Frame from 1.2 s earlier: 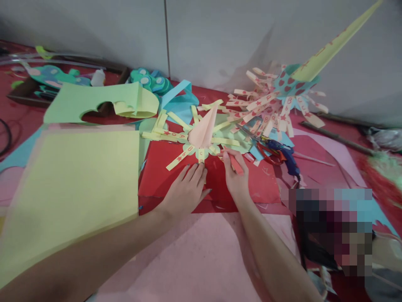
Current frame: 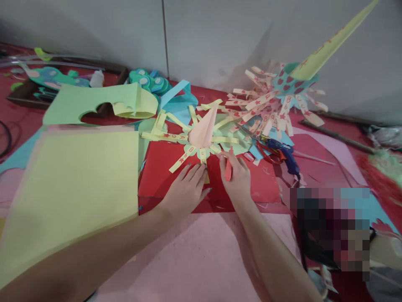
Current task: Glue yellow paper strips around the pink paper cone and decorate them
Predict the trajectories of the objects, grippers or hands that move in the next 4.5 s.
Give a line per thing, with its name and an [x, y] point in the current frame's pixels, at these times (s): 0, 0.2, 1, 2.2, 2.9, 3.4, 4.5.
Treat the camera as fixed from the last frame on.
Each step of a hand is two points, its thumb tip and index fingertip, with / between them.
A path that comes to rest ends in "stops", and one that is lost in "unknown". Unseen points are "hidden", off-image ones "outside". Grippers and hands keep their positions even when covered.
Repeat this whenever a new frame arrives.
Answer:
left hand: [208, 186]/[207, 171] [208, 186]/[205, 174] [202, 191]/[207, 184] stops
right hand: [222, 159]/[218, 154] [215, 162]/[211, 154] [215, 158]/[213, 165] [217, 157]/[222, 168] [213, 159]/[219, 171] [213, 159]/[218, 170] [217, 158]/[222, 170]

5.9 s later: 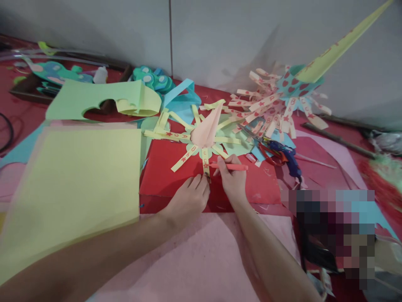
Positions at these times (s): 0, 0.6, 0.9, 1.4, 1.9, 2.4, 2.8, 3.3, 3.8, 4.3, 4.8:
red marker pen: [230, 167] [227, 167] [228, 167] [228, 168] [229, 167] [228, 166] [229, 167] [230, 168] [246, 163] [239, 158] [247, 161]
left hand: [205, 190]/[207, 182] [205, 190]/[207, 182] [205, 190]/[207, 182] [204, 190]/[207, 182] [204, 190]/[207, 182] [205, 190]/[207, 182] [204, 190]/[207, 182] [204, 190]/[207, 182] [205, 183]/[208, 177] [204, 176]/[202, 163] [204, 175]/[201, 157]
right hand: [219, 157]/[224, 169] [216, 159]/[222, 170] [216, 158]/[221, 170] [216, 159]/[222, 170] [218, 158]/[223, 170] [217, 157]/[221, 168] [217, 158]/[222, 169] [219, 159]/[224, 170] [237, 156]/[233, 154] [231, 159]/[228, 155] [237, 162]/[235, 154]

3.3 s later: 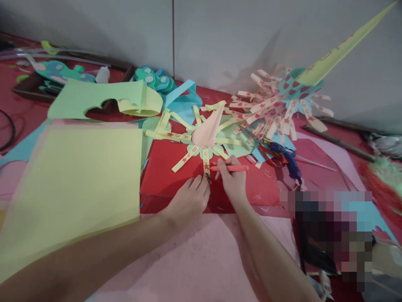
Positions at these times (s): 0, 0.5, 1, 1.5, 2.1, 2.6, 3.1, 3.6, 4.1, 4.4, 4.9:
red marker pen: [231, 169] [246, 164] [240, 159] [248, 163] [232, 165] [230, 167] [229, 170] [229, 172] [226, 170] [235, 169] [240, 160]
left hand: [205, 190]/[207, 183] [206, 184]/[209, 177] [205, 177]/[203, 163] [205, 176]/[202, 157] [198, 166]/[193, 150] [196, 161]/[197, 145] [198, 159]/[199, 145] [200, 164]/[200, 142] [197, 157]/[194, 140] [189, 157]/[191, 142] [185, 153]/[190, 142]
right hand: [220, 159]/[225, 170] [238, 157]/[234, 154] [232, 160]/[229, 155] [238, 163]/[236, 155] [221, 170]/[219, 164] [214, 171]/[214, 162] [212, 174]/[214, 166] [214, 175]/[214, 164] [211, 175]/[212, 161] [225, 164]/[221, 163] [226, 160]/[228, 154]

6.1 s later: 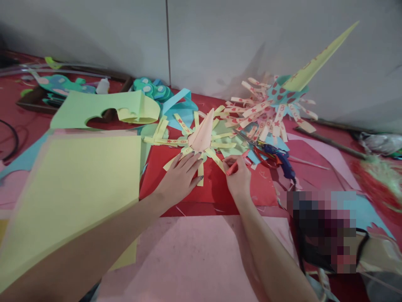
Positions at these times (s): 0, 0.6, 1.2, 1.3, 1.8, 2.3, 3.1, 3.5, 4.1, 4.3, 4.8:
red marker pen: [237, 164] [232, 164] [242, 166] [246, 170] [239, 166] [245, 164] [224, 159] stops
left hand: [200, 174]/[202, 162] [206, 183]/[205, 168] [205, 183]/[204, 169] [206, 185]/[205, 172] [197, 184]/[206, 175] [197, 185]/[204, 175] [200, 185]/[202, 176] stops
right hand: [226, 163]/[226, 162] [222, 164]/[221, 161] [235, 158]/[233, 153] [242, 159]/[234, 151] [229, 156]/[227, 167] [235, 151]/[230, 161] [211, 154]/[214, 158] [210, 155]/[212, 158] [213, 152]/[215, 158] stops

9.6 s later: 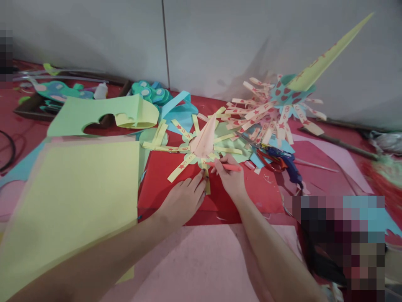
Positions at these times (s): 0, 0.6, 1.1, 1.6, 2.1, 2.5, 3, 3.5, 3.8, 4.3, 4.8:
red marker pen: [228, 167] [233, 169] [228, 170] [227, 170] [228, 170] [231, 167] [231, 173] [228, 174] [227, 174] [229, 174] [226, 175]
left hand: [203, 191]/[205, 182] [201, 190]/[204, 185] [199, 193]/[204, 186] [199, 192]/[204, 186] [200, 192]/[204, 186] [192, 196]/[206, 188] [189, 201]/[206, 190] [191, 198]/[205, 190] stops
right hand: [214, 160]/[218, 167] [221, 158]/[223, 169] [215, 161]/[221, 172] [214, 162]/[220, 173] [216, 162]/[222, 173] [223, 156]/[221, 166] [216, 161]/[223, 175] [211, 165]/[219, 177] [212, 165]/[219, 178] [216, 164]/[224, 176] [213, 166]/[221, 179]

